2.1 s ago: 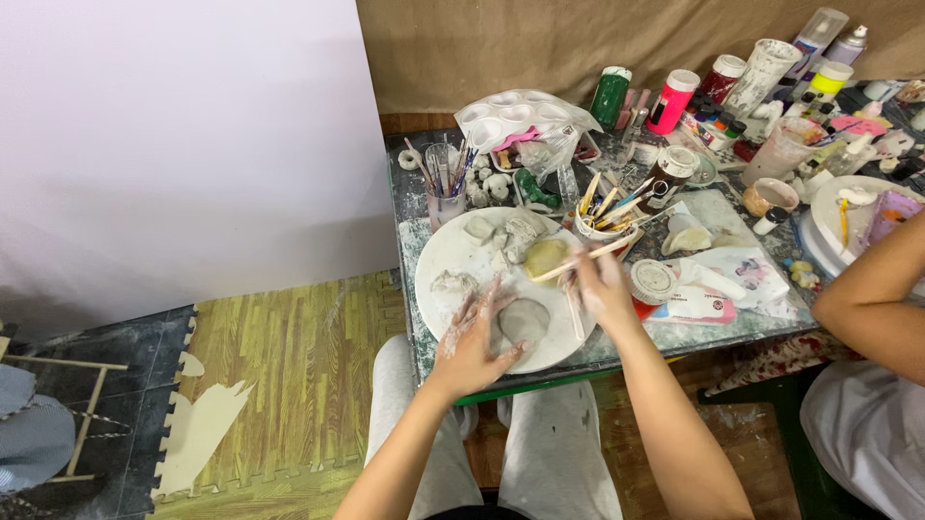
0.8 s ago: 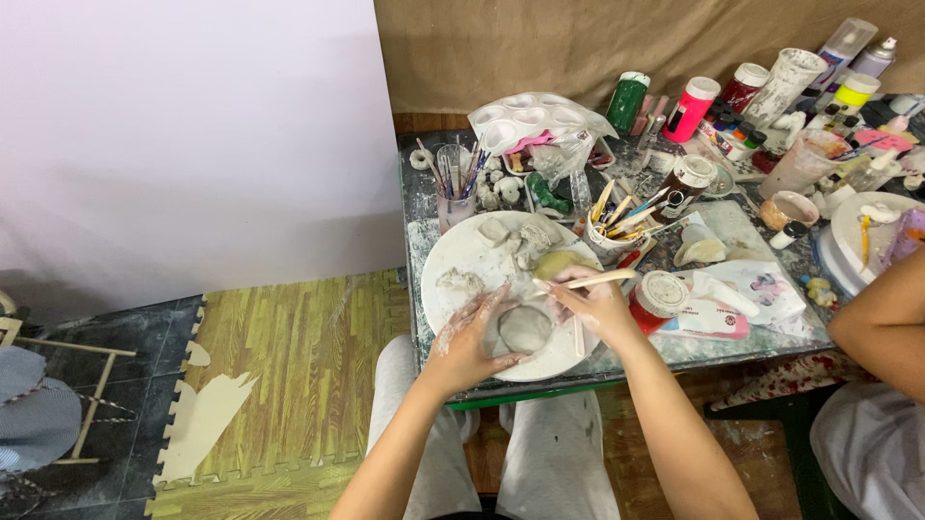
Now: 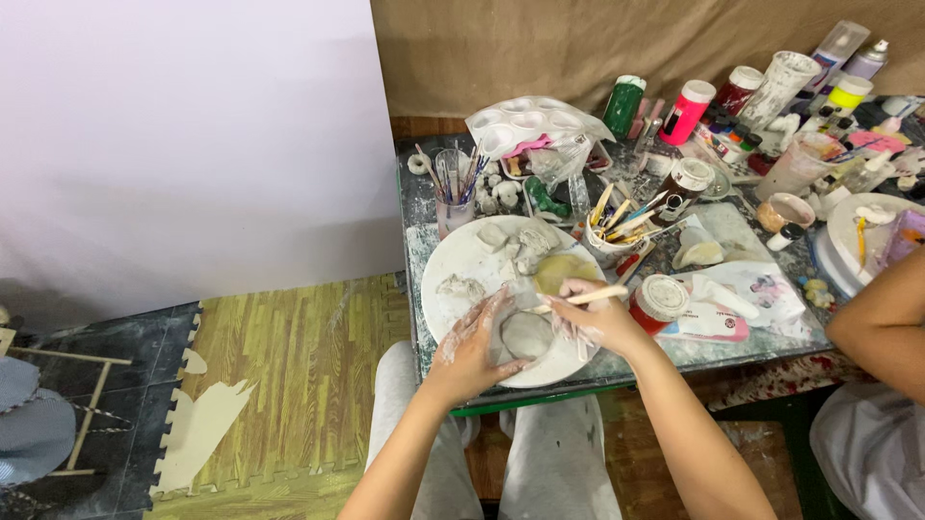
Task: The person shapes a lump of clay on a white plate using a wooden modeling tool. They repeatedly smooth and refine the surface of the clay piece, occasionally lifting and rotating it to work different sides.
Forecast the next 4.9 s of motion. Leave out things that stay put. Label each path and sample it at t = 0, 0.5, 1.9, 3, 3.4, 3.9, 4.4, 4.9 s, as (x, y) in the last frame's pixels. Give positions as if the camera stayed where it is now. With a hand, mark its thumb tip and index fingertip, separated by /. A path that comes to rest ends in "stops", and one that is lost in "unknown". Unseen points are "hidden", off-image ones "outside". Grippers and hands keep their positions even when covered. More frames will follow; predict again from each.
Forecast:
wooden modeling tool: (581, 299) (595, 297) (515, 271) (527, 250) (565, 285) (585, 279) (590, 312) (593, 325)
left hand: (527, 365)/(502, 287) (529, 366)/(511, 291) (530, 373)/(488, 280) (530, 379)/(463, 277) (535, 374)/(488, 276) (525, 371)/(508, 292) (524, 371)/(505, 287) (526, 366)/(510, 295)
right hand: (550, 301)/(559, 311) (564, 299)/(568, 307) (505, 287)/(505, 291) (501, 275)/(511, 282) (539, 298)/(538, 302) (561, 290)/(558, 285) (572, 317)/(568, 308) (577, 328)/(570, 318)

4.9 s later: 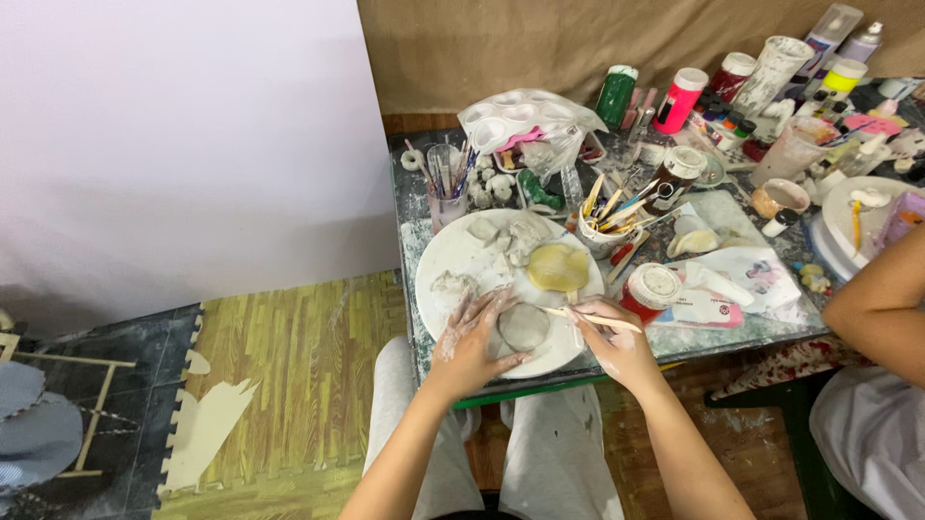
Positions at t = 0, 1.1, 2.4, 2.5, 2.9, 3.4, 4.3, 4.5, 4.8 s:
wooden modeling tool: (593, 318) (580, 363) (591, 369) (572, 378) (609, 363) (588, 366) (599, 376) (589, 367) (594, 368)
round gray clay slab: (522, 325) (529, 325) (540, 319) (540, 320) (536, 329) (537, 347) (540, 348) (535, 344) (540, 356)
left hand: (526, 360)/(509, 290) (549, 383)/(503, 288) (568, 365)/(517, 296) (558, 366)/(518, 294) (558, 365)/(508, 293) (526, 399)/(518, 302) (501, 322)/(549, 323) (504, 314)/(563, 323) (520, 326)/(559, 332)
right hand: (576, 321)/(570, 312) (568, 344)/(578, 351) (581, 348)/(581, 356) (561, 355)/(565, 356) (595, 341)/(598, 338) (541, 389)/(581, 363) (534, 379)/(588, 371) (531, 372)/(576, 354) (535, 391)/(581, 368)

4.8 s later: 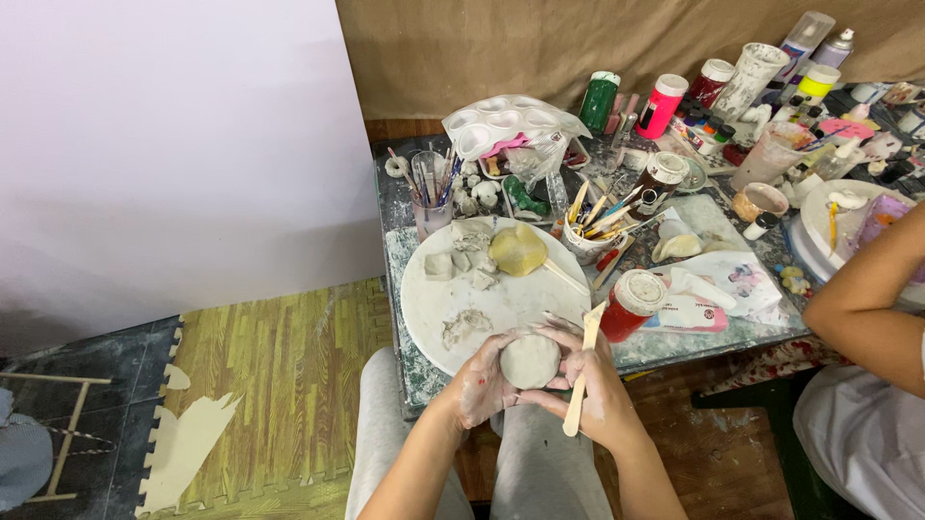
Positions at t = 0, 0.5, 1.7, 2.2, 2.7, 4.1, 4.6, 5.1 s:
round gray clay slab: (529, 361) (525, 362) (521, 360) (525, 341) (524, 349) (518, 350) (527, 359) (553, 360)
left hand: (509, 331)/(547, 336) (514, 325)/(553, 343) (533, 363)/(531, 336) (522, 340)/(531, 339) (527, 349)/(534, 340) (533, 353)/(533, 327) (523, 338)/(536, 336) (524, 339)/(543, 329)
right hand: (524, 396)/(570, 372) (532, 393)/(575, 367) (542, 391)/(574, 354) (534, 374)/(579, 356) (533, 378)/(578, 366) (543, 375)/(582, 368) (544, 372)/(579, 372) (597, 345)/(571, 330)

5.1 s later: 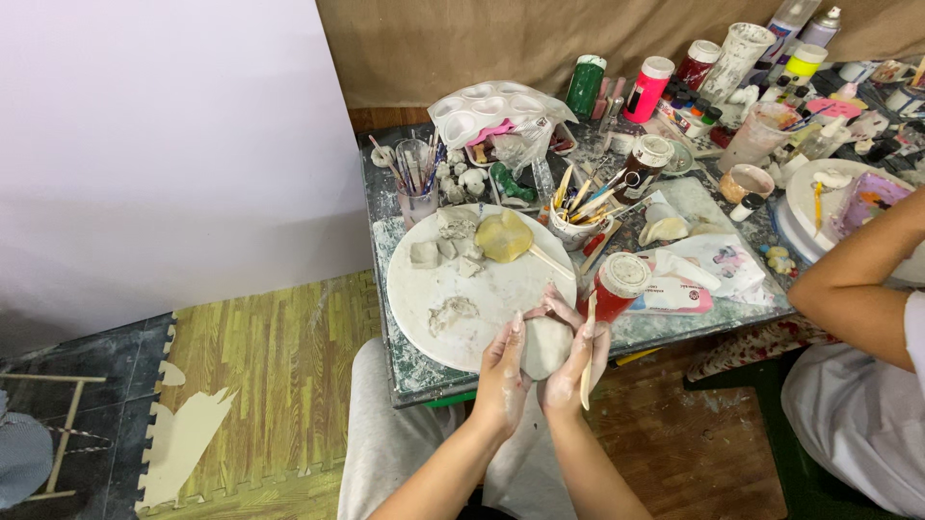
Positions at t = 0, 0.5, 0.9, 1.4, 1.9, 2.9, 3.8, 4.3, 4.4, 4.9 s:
wooden modeling tool: (588, 351) (595, 343) (587, 335) (581, 332) (577, 329) (561, 367) (570, 345) (561, 345) stops
round gray clay slab: (545, 347) (547, 344) (541, 345) (538, 342) (533, 344) (527, 329) (526, 333) (520, 335) stops
left hand: (516, 326)/(535, 316) (530, 338)/(528, 316) (528, 332)/(532, 317) (524, 332)/(523, 316) (524, 337)/(525, 318) (506, 325)/(509, 304) (489, 310)/(517, 317) (493, 308)/(530, 315) (495, 311)/(525, 311) (495, 312)/(518, 324)
right hand: (588, 330)/(563, 316) (598, 314)/(575, 317) (582, 308)/(559, 310) (577, 302)/(550, 306) (568, 300)/(542, 307) (504, 371)/(555, 358) (513, 365)/(559, 342) (508, 373)/(550, 340) stops

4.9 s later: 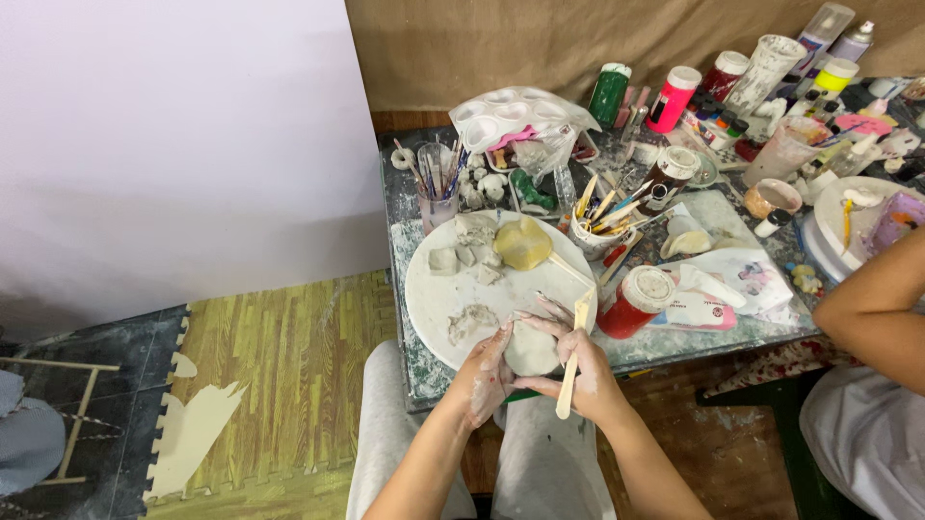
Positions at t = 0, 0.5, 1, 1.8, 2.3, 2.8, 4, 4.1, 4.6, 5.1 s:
wooden modeling tool: (572, 355) (583, 353) (575, 351) (584, 353) (576, 351) (575, 352) (584, 353) (571, 357) (578, 351) (589, 372)
round gray clay slab: (530, 348) (536, 344) (532, 350) (531, 355) (528, 358) (527, 356) (517, 328) (522, 328) (523, 335) (517, 336)
left hand: (506, 318)/(529, 331) (504, 320)/(537, 318) (505, 319)/(534, 331) (517, 335)/(534, 328) (513, 331)/(535, 328) (498, 324)/(533, 327) (480, 319)/(517, 293) (489, 324)/(524, 298) (492, 325)/(524, 314) (489, 317)/(525, 303)
right hand: (517, 384)/(563, 355) (525, 379)/(575, 349) (520, 387)/(565, 352) (544, 358)/(572, 347) (539, 353)/(568, 347) (539, 351)/(563, 346) (522, 368)/(574, 344) (517, 372)/(562, 351) (523, 368)/(566, 349) (556, 346)/(578, 356)

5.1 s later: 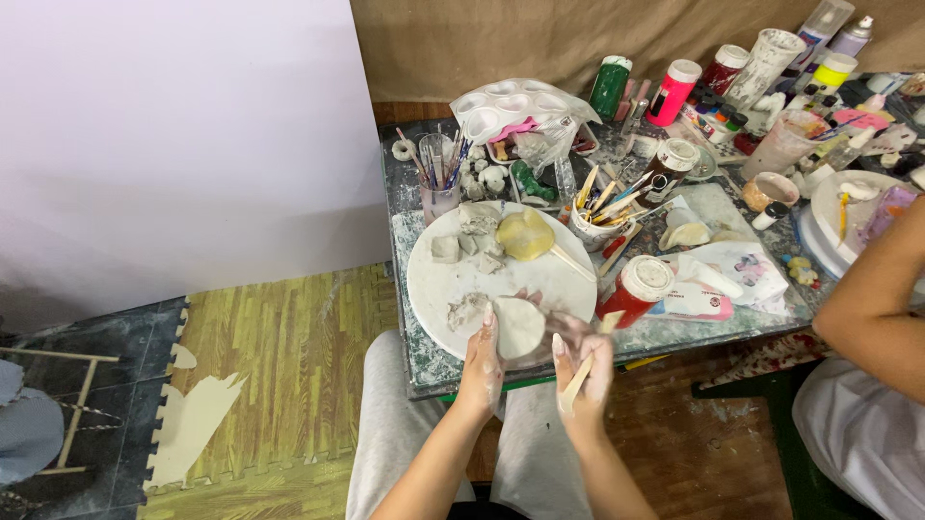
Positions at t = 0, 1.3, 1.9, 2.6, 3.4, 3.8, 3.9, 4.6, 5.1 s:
wooden modeling tool: (587, 364) (593, 340) (588, 343) (579, 340) (578, 333) (581, 326) (575, 325) (620, 361) (611, 359)
left hand: (488, 309)/(523, 295) (530, 334)/(546, 321) (493, 310)/(531, 310) (495, 318)/(496, 284) (505, 362)/(524, 309) (502, 360)/(518, 310) (503, 359)/(517, 312) (517, 380)/(521, 318) (523, 344)/(520, 295)
right hand: (554, 339)/(576, 348) (562, 322)/(574, 333) (551, 330)/(575, 336) (535, 368)/(575, 341) (560, 322)/(579, 333) (550, 351)/(576, 331) (557, 317)/(571, 323) (620, 339)/(613, 330) (593, 364)/(591, 352)

